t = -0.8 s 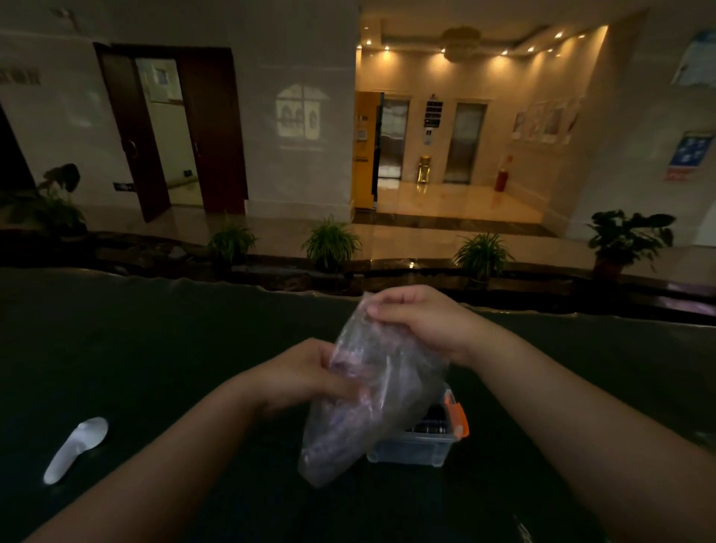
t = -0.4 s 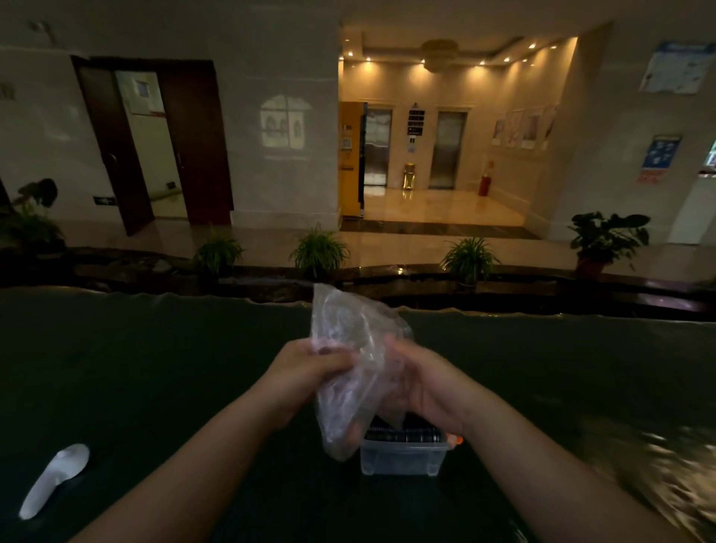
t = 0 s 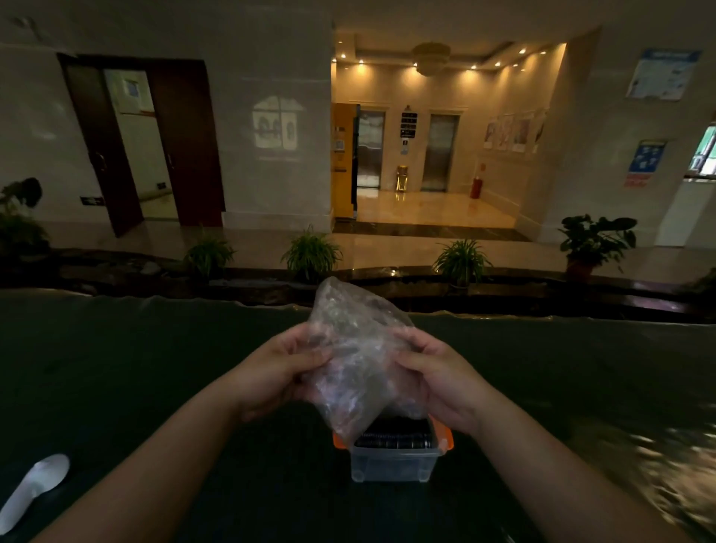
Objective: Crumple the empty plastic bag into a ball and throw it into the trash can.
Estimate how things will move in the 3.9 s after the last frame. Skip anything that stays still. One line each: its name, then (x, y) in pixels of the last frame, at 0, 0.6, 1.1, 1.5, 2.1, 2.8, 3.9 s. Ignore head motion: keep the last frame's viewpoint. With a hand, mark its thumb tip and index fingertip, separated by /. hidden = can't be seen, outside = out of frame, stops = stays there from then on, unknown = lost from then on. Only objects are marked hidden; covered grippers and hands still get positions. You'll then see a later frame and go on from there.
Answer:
clear plastic bag: (360, 358) (352, 404) (346, 337) (349, 345) (459, 405) outside outside
left hand: (330, 354)/(342, 337) (365, 392)/(366, 363) (361, 334)/(361, 323) (320, 312)/(335, 324) (445, 407)/(451, 375) outside outside
right hand: (393, 353)/(380, 339) (362, 376)/(363, 339) (363, 331)/(352, 330) (383, 315)/(369, 331) (473, 396)/(465, 391) outside outside

